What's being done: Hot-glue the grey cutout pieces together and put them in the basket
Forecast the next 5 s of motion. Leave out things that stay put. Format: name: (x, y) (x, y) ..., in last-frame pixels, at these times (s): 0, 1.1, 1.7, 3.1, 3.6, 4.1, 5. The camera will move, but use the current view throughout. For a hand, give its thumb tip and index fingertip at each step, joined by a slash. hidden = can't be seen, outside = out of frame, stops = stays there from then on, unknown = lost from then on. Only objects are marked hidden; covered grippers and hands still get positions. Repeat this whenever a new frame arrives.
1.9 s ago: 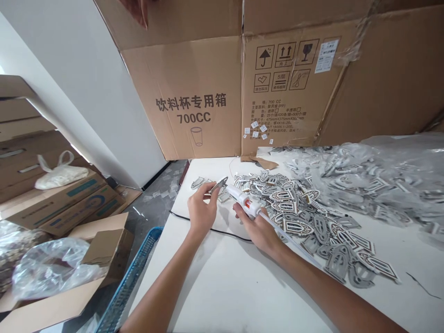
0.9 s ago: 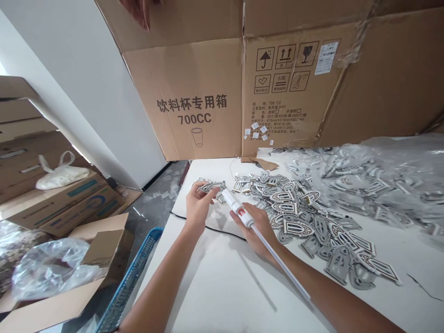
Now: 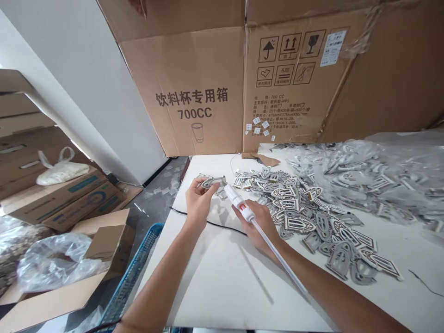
white hot glue gun: (240, 204) (243, 201) (265, 187) (262, 192) hidden hidden hidden
grey arch-shaped cutout piece: (213, 182) (214, 182) (236, 200) (234, 200) (234, 200) (234, 200) hidden
left hand: (220, 184)/(210, 182) (220, 184)/(211, 183) (236, 207)/(231, 200) (152, 189)/(150, 188) unknown
right hand: (239, 210)/(246, 219) (235, 203)/(244, 217) (253, 191)/(251, 200) (251, 195)/(251, 205) unknown

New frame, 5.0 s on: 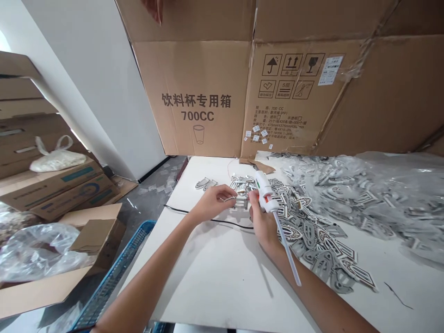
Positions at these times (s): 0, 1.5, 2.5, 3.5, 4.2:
white hot glue gun: hidden (261, 192) (253, 195) (255, 195) (235, 206)
grey arch-shaped cutout piece: (241, 197) (237, 196) (230, 194) (222, 193) (211, 185)
left hand: (238, 203)/(237, 200) (233, 203)/(228, 205) (233, 197)/(225, 195) (227, 188)/(220, 192) (216, 183)/(210, 181)

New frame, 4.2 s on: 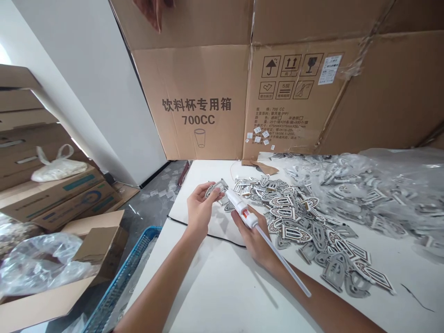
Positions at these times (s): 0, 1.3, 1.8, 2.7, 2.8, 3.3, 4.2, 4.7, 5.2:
white hot glue gun: (242, 209) (244, 208) (245, 209) (246, 209) (246, 209) (241, 210) (242, 211) (244, 210) (261, 205)
grey arch-shaped cutout piece: (217, 189) (218, 189) (217, 189) (214, 190) (216, 191) (219, 189) (220, 189) (219, 189) (231, 204)
left hand: (222, 187)/(216, 184) (225, 187)/(217, 184) (222, 188)/(216, 185) (221, 189)/(215, 187) (222, 190)/(215, 187) (224, 189)/(219, 186) (224, 190)/(219, 187) (222, 190)/(218, 187) (235, 210)/(230, 200)
right hand: (235, 213)/(241, 223) (237, 211)/(237, 221) (236, 211)/(242, 223) (237, 213)/(244, 223) (237, 212)/(244, 223) (236, 214)/(242, 225) (238, 214)/(245, 226) (237, 212)/(241, 224) (249, 206)/(249, 214)

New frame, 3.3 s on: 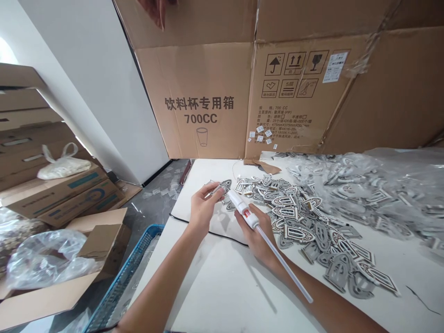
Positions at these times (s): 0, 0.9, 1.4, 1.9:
white hot glue gun: (243, 209) (244, 209) (246, 208) (263, 204)
grey arch-shaped cutout piece: (221, 188) (222, 188) (221, 188) (233, 203)
left hand: (226, 188)/(221, 185) (226, 189)/(221, 185) (224, 189)/(220, 185) (237, 209)/(232, 199)
right hand: (238, 213)/(244, 224) (240, 213)/(247, 225) (239, 211)/(243, 223) (251, 205)/(251, 213)

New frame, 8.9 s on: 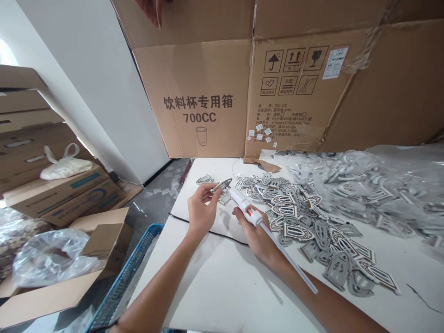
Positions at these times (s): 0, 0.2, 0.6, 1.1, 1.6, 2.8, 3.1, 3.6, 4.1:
white hot glue gun: hidden (248, 207) (249, 206) (244, 213) (240, 213) (240, 213) (241, 212) (258, 202) (258, 201)
grey arch-shaped cutout piece: (221, 186) (221, 188) (217, 185) (211, 188) (212, 189) (213, 189) (212, 188) (227, 201) (227, 193)
left hand: (223, 190)/(219, 187) (220, 191)/(221, 189) (218, 188)/(214, 187) (218, 189)/(213, 185) (221, 188)/(215, 183) (221, 189)/(215, 185) (222, 190)/(217, 186) (231, 207)/(230, 197) (234, 192)/(228, 183)

